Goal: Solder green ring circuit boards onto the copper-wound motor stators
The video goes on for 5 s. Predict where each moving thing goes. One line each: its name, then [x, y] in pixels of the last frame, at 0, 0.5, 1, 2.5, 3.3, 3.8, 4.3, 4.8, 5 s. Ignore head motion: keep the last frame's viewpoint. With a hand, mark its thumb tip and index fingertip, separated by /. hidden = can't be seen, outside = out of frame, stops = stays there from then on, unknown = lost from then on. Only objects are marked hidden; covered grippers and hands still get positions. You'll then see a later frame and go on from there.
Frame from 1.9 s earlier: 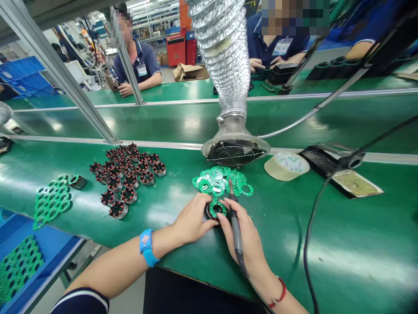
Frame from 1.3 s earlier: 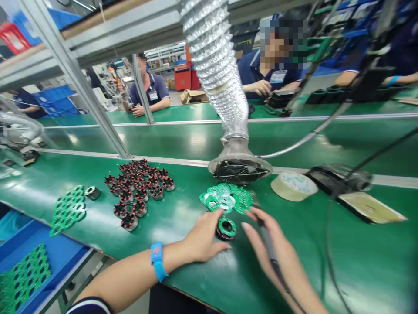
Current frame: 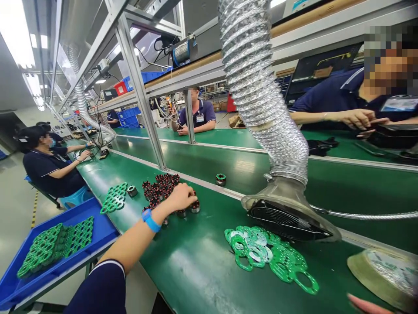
soldering iron: hidden [279, 304] [258, 285] outside outside outside [268, 312] outside [270, 308]
copper-wound stator: [195, 206] [214, 253] [227, 266] [234, 265] [236, 268] [238, 277] [239, 282] [242, 286] [242, 282]
green ring circuit board: hidden hidden hidden [255, 274] [255, 274] [254, 274] [254, 293] [259, 300] [254, 288]
left hand: [196, 199]/[194, 197] [217, 259]/[220, 247] [228, 284]/[231, 262] [233, 276]/[243, 262] [234, 281]/[243, 263] [235, 293]/[249, 273] [241, 303]/[249, 277] [236, 299]/[245, 281] [227, 281]/[242, 276]

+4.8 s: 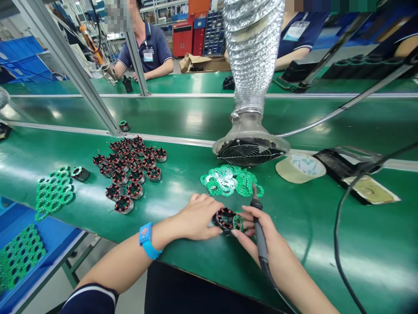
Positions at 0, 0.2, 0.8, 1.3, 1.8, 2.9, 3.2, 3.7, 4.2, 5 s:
soldering iron: [259, 232] [251, 226] [244, 227] [251, 225] [248, 226] [246, 231] [278, 237] [281, 238] [238, 224] [242, 222]
copper-wound stator: [225, 219] [224, 217] [225, 214] [229, 217] [226, 212] [221, 210] [219, 210] [219, 211] [219, 210] [223, 209]
green ring circuit board: [238, 222] [235, 216] [226, 211] [226, 215] [222, 209] [221, 207] [220, 208] [220, 209] [220, 208] [223, 206]
left hand: [223, 232]/[226, 214] [214, 222]/[224, 212] [225, 223]/[232, 205] [221, 218]/[238, 212] [224, 213]/[228, 201] [212, 201]/[211, 204] [209, 200]/[209, 202] [209, 201]/[208, 202] [208, 201]/[208, 203] [207, 205]/[210, 209]
right hand: [235, 228]/[242, 209] [233, 220]/[236, 201] [233, 221]/[230, 201] [241, 223]/[244, 203] [241, 228]/[238, 203] [232, 219]/[226, 204] [251, 224]/[246, 212] [257, 227]/[249, 218] [223, 217]/[219, 195] [220, 215]/[228, 196]

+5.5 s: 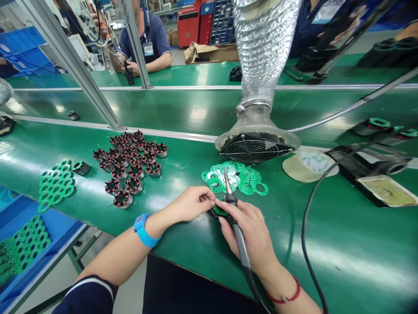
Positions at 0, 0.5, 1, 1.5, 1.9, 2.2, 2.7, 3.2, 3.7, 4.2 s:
soldering iron: [238, 230] [281, 237] [284, 239] [235, 221] [243, 220] [239, 230] [261, 231] [281, 240] [255, 222] [248, 220]
left hand: [214, 203]/[215, 205] [209, 202]/[211, 203] [209, 202]/[210, 203] [209, 203]/[212, 200] [211, 205]/[213, 209] [217, 208]/[217, 211] [212, 198]/[210, 204] [210, 197]/[210, 203] [209, 199]/[211, 204] [223, 217]/[222, 197]
right hand: [223, 217]/[219, 203] [259, 225]/[250, 213] [262, 227]/[252, 217] [222, 216]/[218, 195] [224, 214]/[227, 195] [222, 218]/[222, 199] [239, 216]/[241, 199] [256, 227]/[249, 216] [236, 210]/[240, 192] [229, 207]/[235, 195]

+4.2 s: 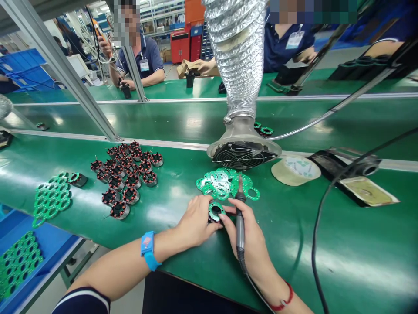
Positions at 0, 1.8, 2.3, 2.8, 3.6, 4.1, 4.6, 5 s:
soldering iron: [240, 225] hidden hidden [321, 206] [243, 218] [238, 212] [260, 236] [291, 265]
copper-wound stator: [216, 214] [192, 134] [175, 125] stops
copper-wound stator: [156, 160] [156, 160] [157, 162] [158, 165] [203, 212] [218, 217] [212, 216] [215, 218]
green ring circuit board: [216, 211] [192, 130] [176, 122] stops
left hand: [218, 224]/[216, 204] [195, 147]/[188, 137] [194, 129]/[190, 122] [163, 168]/[162, 166] [198, 222]/[205, 198] [214, 228]/[221, 212] [205, 225]/[221, 208] [211, 228]/[223, 211]

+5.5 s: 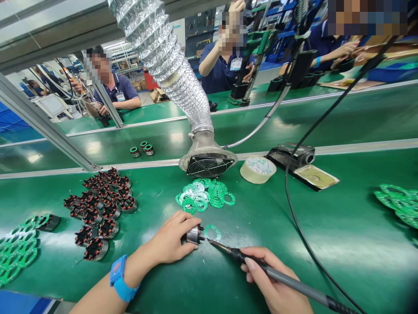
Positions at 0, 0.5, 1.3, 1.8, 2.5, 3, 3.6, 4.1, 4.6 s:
soldering iron: [270, 271] [258, 266] [221, 238] [232, 244] [211, 228] [206, 232] [220, 234] [223, 237] [211, 236]
copper-wound stator: [194, 235] [194, 237] [197, 235] [200, 236] [201, 224] [196, 225] [197, 230] [199, 227] [198, 224]
green ring circuit board: [212, 234] [212, 234] [207, 240] [215, 240] [203, 220] [197, 222] [198, 227] [200, 224] [198, 222]
left hand: [193, 246]/[203, 225] [194, 248]/[203, 227] [196, 246]/[200, 226] [192, 242]/[200, 229] [195, 240]/[197, 230] [191, 232]/[197, 215] [200, 235]/[207, 221] [204, 232]/[206, 217] [198, 239]/[198, 210]
right hand: [246, 259]/[241, 256] [240, 253]/[235, 235] [206, 232]/[208, 215] [213, 247]/[215, 224] [204, 223]/[199, 208] [196, 226]/[195, 210] [209, 230]/[208, 213] [211, 229]/[209, 214] [208, 233]/[194, 212]

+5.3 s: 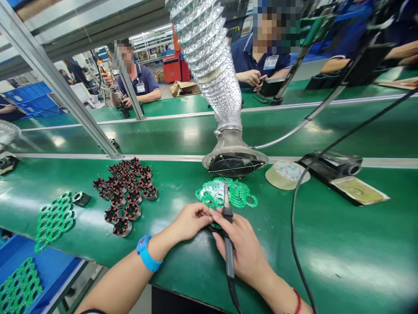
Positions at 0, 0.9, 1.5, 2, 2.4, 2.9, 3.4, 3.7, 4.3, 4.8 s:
soldering iron: [229, 242] [270, 244] [273, 244] [260, 236] [229, 234] [239, 235] [232, 242] [225, 246] [235, 243] [269, 245]
left hand: [215, 219]/[211, 220] [202, 218]/[202, 220] [202, 219]/[201, 221] [203, 219]/[203, 221] [203, 218]/[201, 219] [208, 229]/[209, 232] [213, 221]/[212, 224] [212, 223]/[209, 221] [210, 218]/[209, 221] [205, 216]/[207, 219]
right hand: [219, 232]/[213, 214] [246, 232]/[238, 227] [246, 232]/[239, 226] [240, 225]/[237, 210] [218, 228]/[209, 211] [228, 229]/[221, 208] [218, 234]/[214, 214] [217, 238]/[207, 220] [227, 231]/[215, 215] [243, 231]/[237, 222]

